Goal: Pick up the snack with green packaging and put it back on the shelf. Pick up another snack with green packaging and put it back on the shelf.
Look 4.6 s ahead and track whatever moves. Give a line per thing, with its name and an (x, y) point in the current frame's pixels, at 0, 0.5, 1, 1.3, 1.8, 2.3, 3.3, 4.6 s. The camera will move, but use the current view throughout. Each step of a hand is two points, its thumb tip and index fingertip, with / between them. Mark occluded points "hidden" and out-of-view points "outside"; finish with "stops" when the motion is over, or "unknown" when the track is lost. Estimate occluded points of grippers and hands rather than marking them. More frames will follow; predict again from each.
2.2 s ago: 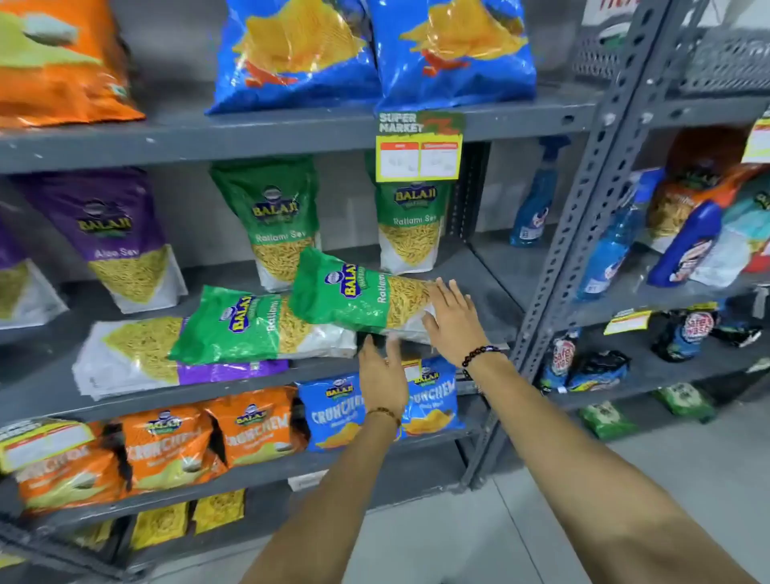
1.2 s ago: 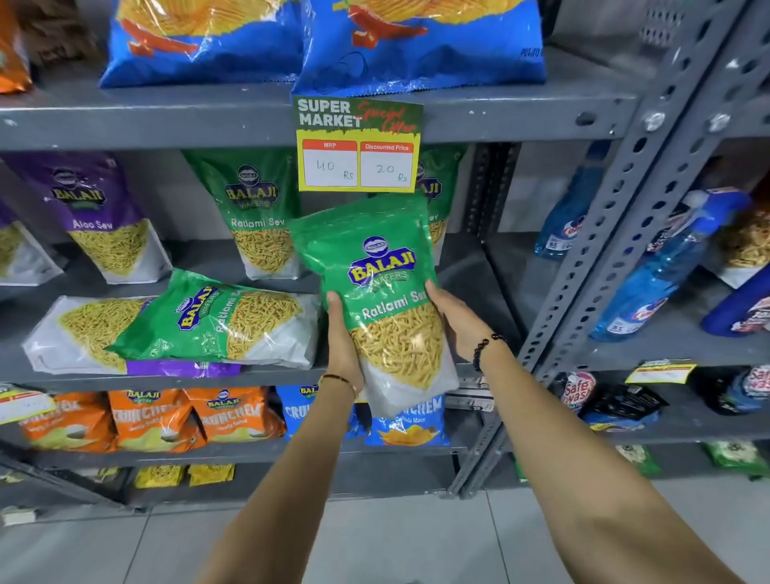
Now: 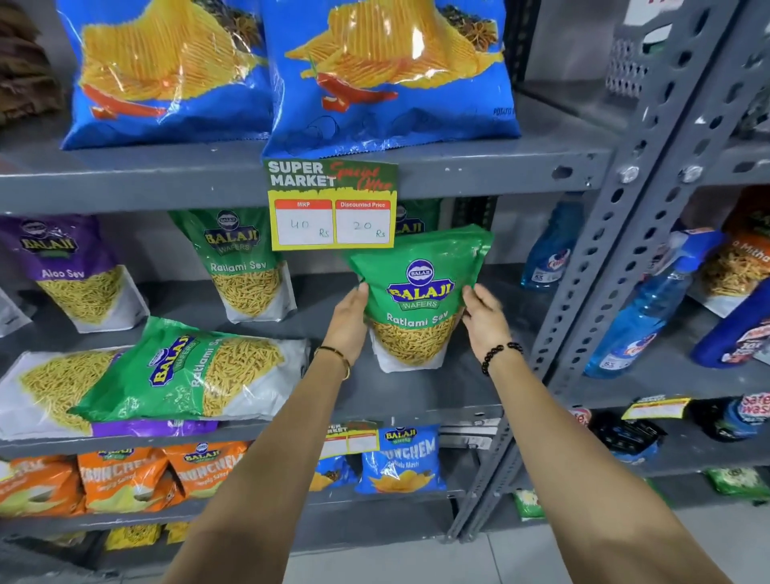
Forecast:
green Balaji Ratlami Sev packet: (195, 374) (195, 374) (195, 374) (196, 376) (209, 371) (204, 367) (215, 342) (254, 300)
left hand: (367, 289)/(381, 287) (316, 322)/(323, 318) (201, 399)/(234, 409) (194, 385)/(231, 391) (202, 389)/(238, 388) (164, 377)/(206, 380) (175, 344)/(211, 352) (81, 347)/(98, 347)
right hand: (461, 293)/(455, 287) (463, 329)/(456, 337) (302, 344)/(320, 350) (245, 327)/(269, 330) (243, 337)/(263, 347) (259, 377)/(256, 372) (265, 346)/(262, 349) (177, 422)/(196, 427)

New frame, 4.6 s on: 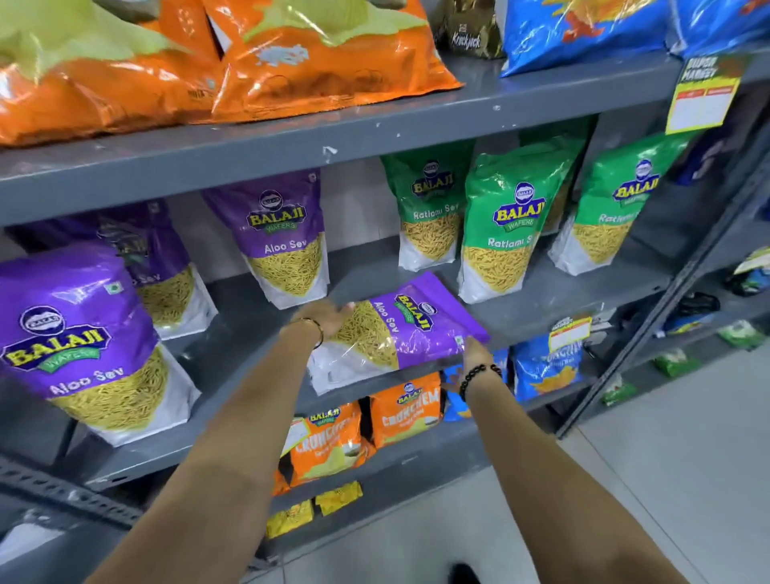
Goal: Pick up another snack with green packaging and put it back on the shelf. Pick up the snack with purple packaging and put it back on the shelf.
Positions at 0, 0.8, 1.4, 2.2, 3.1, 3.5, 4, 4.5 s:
purple Balaji Aloo Sev packet: (391, 331) (385, 329) (333, 314) (297, 277) (296, 292) stops
left hand: (351, 300)/(337, 307) (352, 333)/(344, 342) (317, 356)/(328, 322) (284, 335)/(270, 300) (303, 374)/(278, 363) (298, 372)/(275, 364) (301, 374)/(274, 364) (262, 395)/(225, 384)
right hand: (464, 339)/(460, 347) (410, 323)/(407, 339) (412, 278)/(382, 274) (351, 274)/(357, 276) (332, 363)/(338, 329) (330, 364)/(338, 333) stops

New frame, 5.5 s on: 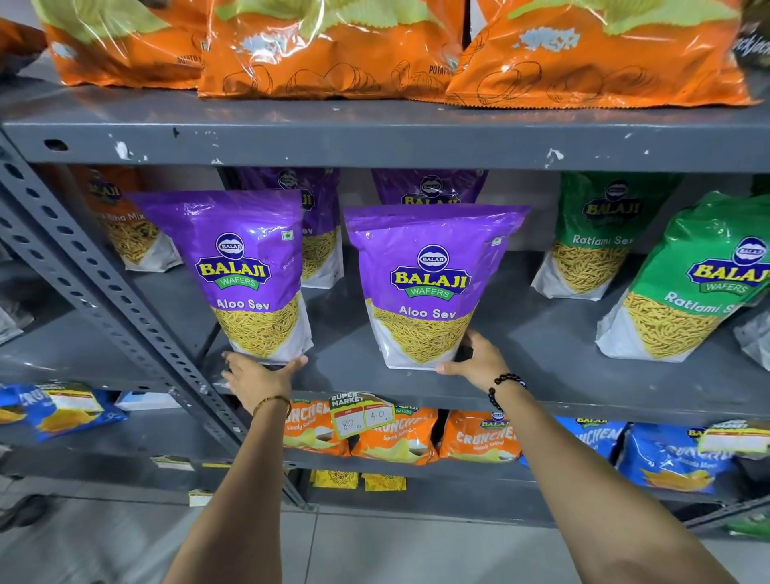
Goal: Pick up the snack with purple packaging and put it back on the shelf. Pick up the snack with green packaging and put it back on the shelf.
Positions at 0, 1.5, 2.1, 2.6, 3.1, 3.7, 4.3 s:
green Balaji Ratlami Sev packet: (756, 335) (756, 335) (756, 335) (756, 335) (756, 335) (756, 335) (732, 292)
green Balaji Ratlami Sev packet: (698, 283) (690, 281) (656, 295) (658, 295) (658, 296) (652, 294) (652, 294)
purple Balaji Aloo Sev packet: (428, 287) (382, 292) stops
left hand: (304, 357)/(225, 354) (639, 349)/(603, 329) (599, 366)/(570, 345) (603, 363)/(573, 347) (597, 371)/(560, 353) (732, 416)/(688, 379) outside/(726, 331)
right hand: (436, 368)/(450, 336) (661, 350)/(666, 325) (637, 370)/(637, 344) (641, 370)/(639, 351) (643, 372)/(643, 353) outside outside

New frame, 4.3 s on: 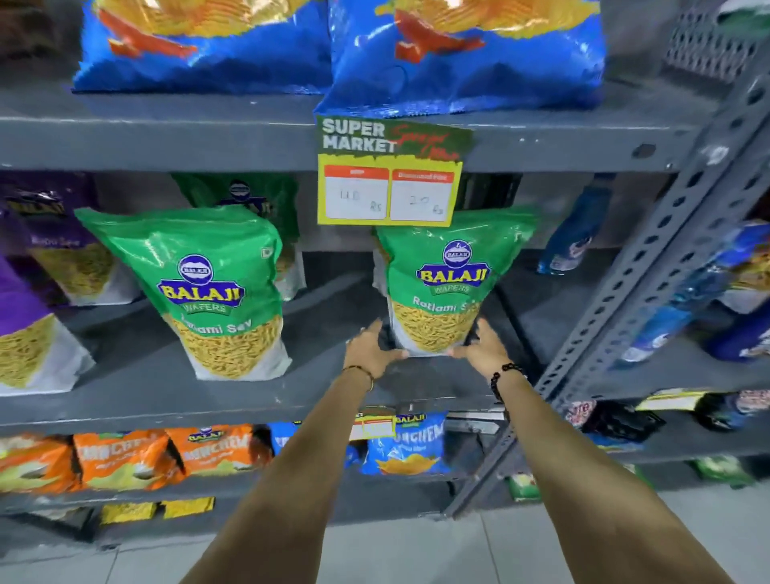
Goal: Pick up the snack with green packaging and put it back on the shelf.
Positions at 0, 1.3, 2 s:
green Balaji Ratlami Sev packet: (445, 283) (431, 298) (435, 295)
left hand: (409, 352)/(381, 323) (404, 365)/(384, 351) (407, 361)/(387, 348)
right hand: (444, 353)/(459, 320) (434, 369)/(451, 328) (438, 364)/(456, 324)

